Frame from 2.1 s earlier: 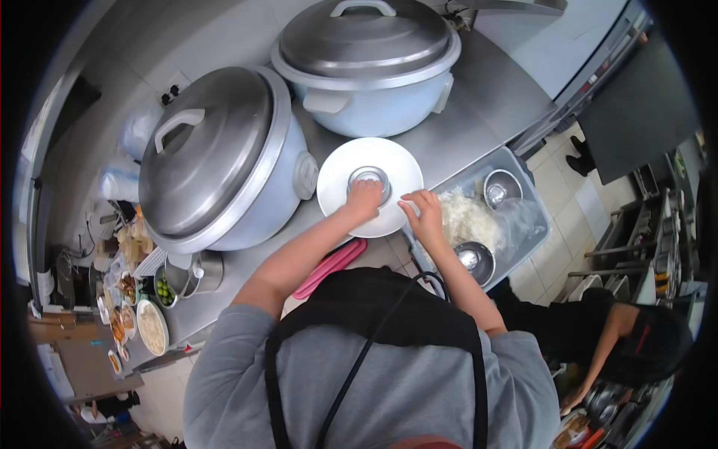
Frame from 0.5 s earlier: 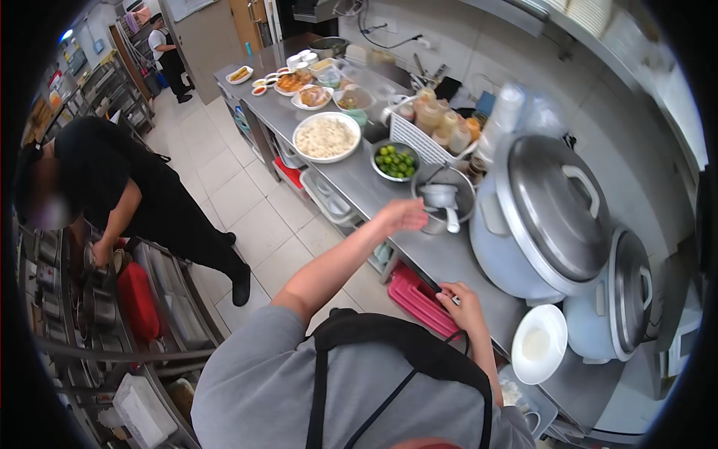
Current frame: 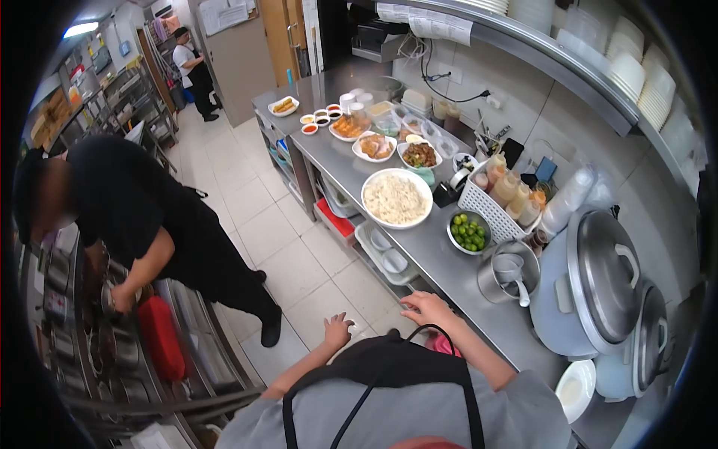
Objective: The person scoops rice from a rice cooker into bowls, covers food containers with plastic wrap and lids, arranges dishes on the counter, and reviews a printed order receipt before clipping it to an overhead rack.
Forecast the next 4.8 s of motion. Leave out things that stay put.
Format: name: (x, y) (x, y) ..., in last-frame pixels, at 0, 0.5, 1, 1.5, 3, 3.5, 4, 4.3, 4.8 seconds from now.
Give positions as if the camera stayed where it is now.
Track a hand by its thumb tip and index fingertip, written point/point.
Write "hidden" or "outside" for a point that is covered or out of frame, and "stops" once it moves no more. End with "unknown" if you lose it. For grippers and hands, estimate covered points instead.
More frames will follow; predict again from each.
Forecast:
metal spoon: hidden hidden hidden hidden hidden (516, 264) (414, 197) (374, 175) (376, 177)
left hand: (348, 333)/(351, 323) (297, 255)/(302, 255) (301, 191)/(302, 197) (347, 163)/(353, 167) (393, 175)/(399, 177) (389, 168)/(395, 173) stops
right hand: (403, 314)/(404, 303) (390, 205)/(391, 200) (346, 150)/(350, 146) (423, 172)/(431, 175) (459, 183)/(461, 186) (522, 272)/(523, 276) (395, 222)/(406, 205) (360, 195)/(369, 183) (361, 196)/(373, 186)

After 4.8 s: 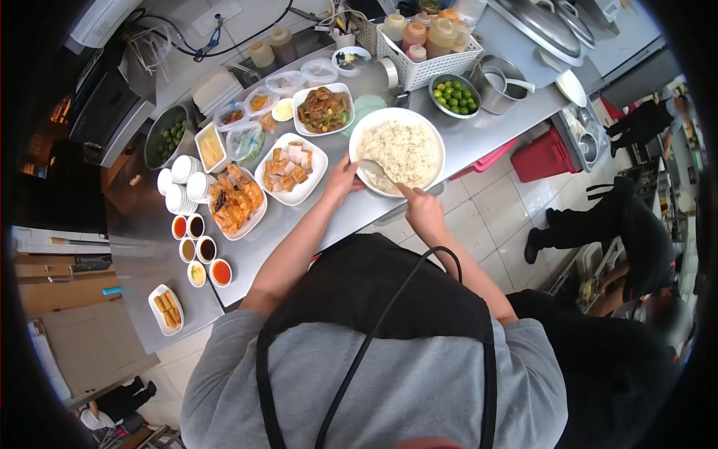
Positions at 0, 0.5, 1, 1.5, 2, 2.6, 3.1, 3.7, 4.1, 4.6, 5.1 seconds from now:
metal spoon: (384, 177) (409, 184) (421, 160) (507, 78) hidden hidden hidden hidden hidden hidden hidden
green cloth: (367, 107) (367, 107) (367, 107) (367, 107) (367, 107) (367, 107) (367, 107) (367, 107) (367, 107) (362, 107) (378, 62)
left hand: (356, 162)/(351, 152) (357, 163)/(348, 149) (356, 166)/(346, 153) (316, 240)/(318, 233) (304, 313)/(309, 329) (314, 333)/(317, 341) (294, 319)/(299, 328) (280, 273)/(282, 278) (291, 298)/(288, 306) (286, 302)/(286, 308) (298, 274)/(298, 275)
right hand: (415, 205)/(401, 185) (445, 208)/(431, 193) (458, 190)/(443, 172) (519, 77)/(520, 74) (267, 95)/(267, 93) (255, 103)/(256, 103) (263, 84)/(261, 83) (401, 126)/(403, 125) (413, 112)/(407, 108) (373, 93)/(371, 93) (392, 47)/(393, 45)

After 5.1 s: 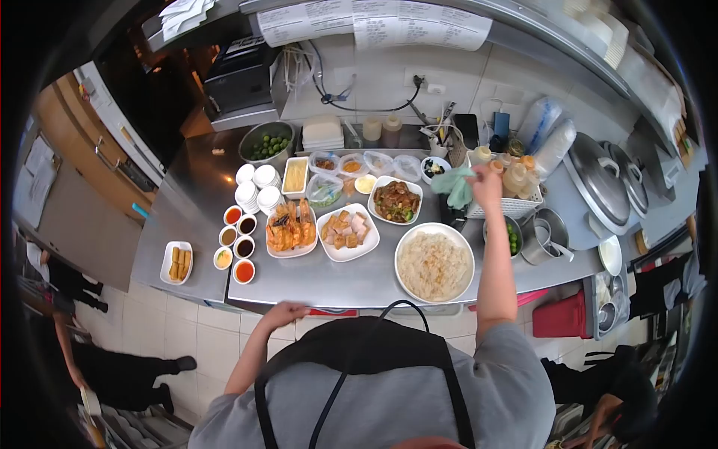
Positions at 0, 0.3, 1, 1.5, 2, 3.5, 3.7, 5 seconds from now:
green cloth: (453, 185) (392, 225) (322, 291) (310, 281) (337, 292) (348, 277) (361, 302) (378, 305)
white square plate of spring rolls: (177, 263) (177, 263) (177, 263) (177, 262) (188, 257) (315, 286) (310, 285) (333, 292)
left hand: (307, 312)/(305, 313) (363, 252)/(362, 226) (267, 299)/(266, 289) (185, 274)/(180, 273) (178, 283)/(182, 273) (287, 299)/(296, 284) (281, 298)/(289, 283) (302, 305)/(311, 287)
right hand: (469, 178)/(470, 176) (408, 217)/(406, 212) (322, 283)/(321, 277) (313, 289)/(308, 284) (361, 274)/(362, 264) (348, 273)/(352, 267) (358, 282)/(363, 278) (390, 287)/(374, 277)

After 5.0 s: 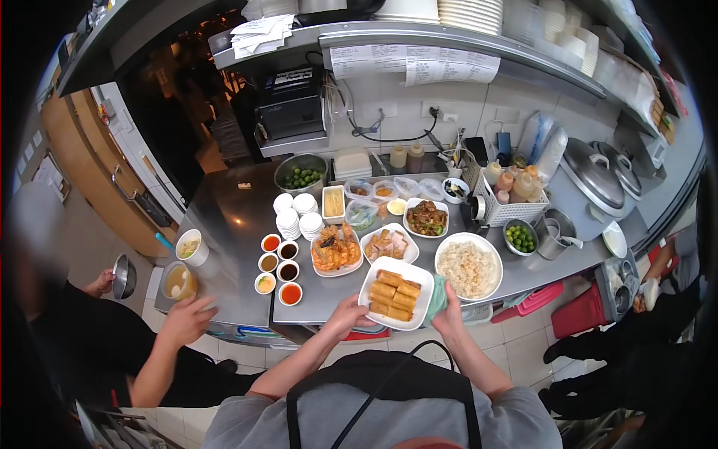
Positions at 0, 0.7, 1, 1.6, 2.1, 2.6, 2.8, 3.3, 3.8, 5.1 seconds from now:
green cloth: (436, 299) (430, 300) (403, 282) (411, 287) (417, 291) (426, 289) (429, 288) (420, 303) (405, 315) (418, 294)
white square plate of spring rolls: (395, 294) (378, 302) (362, 309) (351, 308) (343, 304) (369, 293) (393, 300) (383, 284) (375, 288) (363, 304)
left hand: (367, 310)/(371, 294) (349, 321)/(356, 306) (341, 329)/(345, 314) (337, 325)/(343, 308) (330, 321)/(334, 307) (344, 313)/(349, 299) (363, 315)/(370, 300) (359, 304)/(362, 289) (349, 310)/(355, 297) (342, 319)/(347, 307)
right hand: (444, 282)/(427, 277) (435, 293)/(430, 283) (394, 304)/(393, 288) (382, 294)/(369, 293) (416, 291)/(415, 289) (393, 320)/(389, 308) (438, 280)/(425, 276) (432, 290)/(418, 286) (402, 300)/(391, 294) (417, 291)/(415, 285)

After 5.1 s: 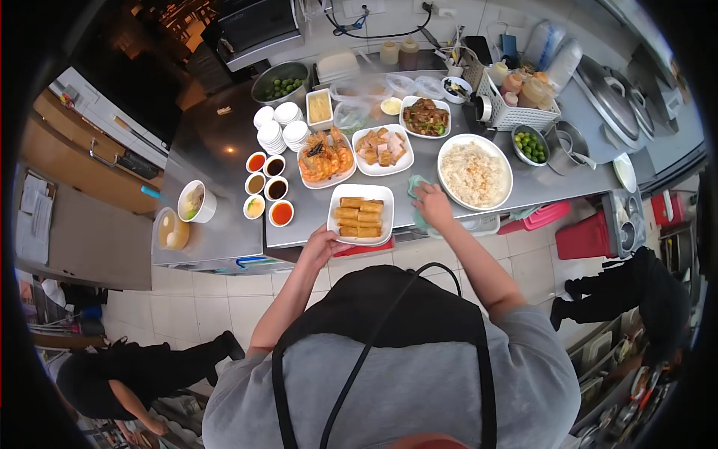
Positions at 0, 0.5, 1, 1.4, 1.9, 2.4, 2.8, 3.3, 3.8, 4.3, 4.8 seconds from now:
green cloth: (421, 202) (420, 187) (425, 219) (432, 193) (435, 185) (437, 191) stops
white square plate of spring rolls: (360, 216) (374, 203) (376, 202) (397, 189) (402, 186) stops
left hand: (338, 235)/(342, 221) (355, 226)/(356, 209) (358, 227)/(359, 211) (388, 214)/(387, 200) (357, 228)/(357, 230) (266, 236)/(260, 209) (249, 178)/(304, 163) (406, 48)/(414, 51) outside unknown
right hand: (420, 198)/(416, 192) (421, 183)/(420, 176) (432, 208)/(426, 207) (439, 204)/(434, 197) (438, 202)/(437, 200) (338, 189)/(326, 169) (308, 165)/(298, 145) outside outside unknown

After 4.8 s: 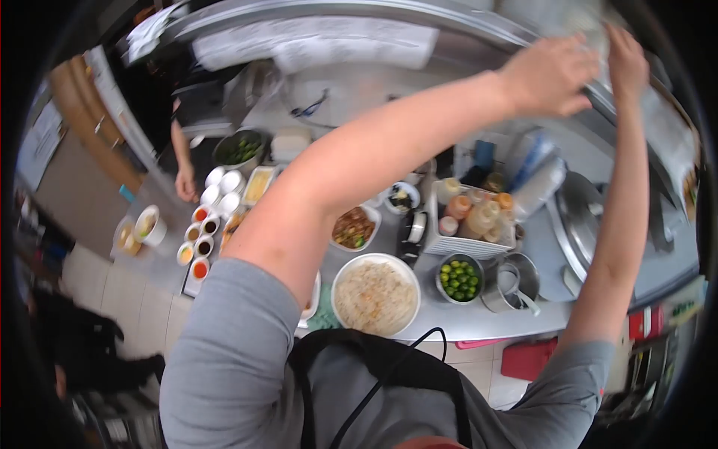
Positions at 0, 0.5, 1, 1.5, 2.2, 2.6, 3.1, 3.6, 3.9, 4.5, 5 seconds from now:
clear round plastic lid: hidden (284, 194) (168, 243) (151, 262) (133, 236) (136, 237) (135, 240) (151, 248) stops
clear plastic tub of soup: (128, 237) (128, 237) (128, 237) (128, 237) (128, 236) (130, 237) (130, 240) (149, 251) (156, 251) stops
left hand: (587, 107)/(593, 73) (214, 212)/(242, 202) (109, 252)/(115, 248) (99, 241)/(107, 241) (112, 234)/(114, 233) (114, 228)/(120, 231) (117, 232)/(119, 229) (132, 247)/(133, 243) (133, 248)/(133, 249) (356, 247)/(363, 238) (395, 249)/(394, 243)
right hand: (616, 39)/(609, 23) (295, 219)/(275, 228) (154, 222)/(154, 217) (139, 240)/(141, 235) (126, 216)/(129, 214) (124, 214)/(129, 216) (126, 222)/(126, 221) (138, 214)/(134, 207) (180, 159)/(175, 146) (398, 253)/(413, 255) (409, 252)/(410, 252)

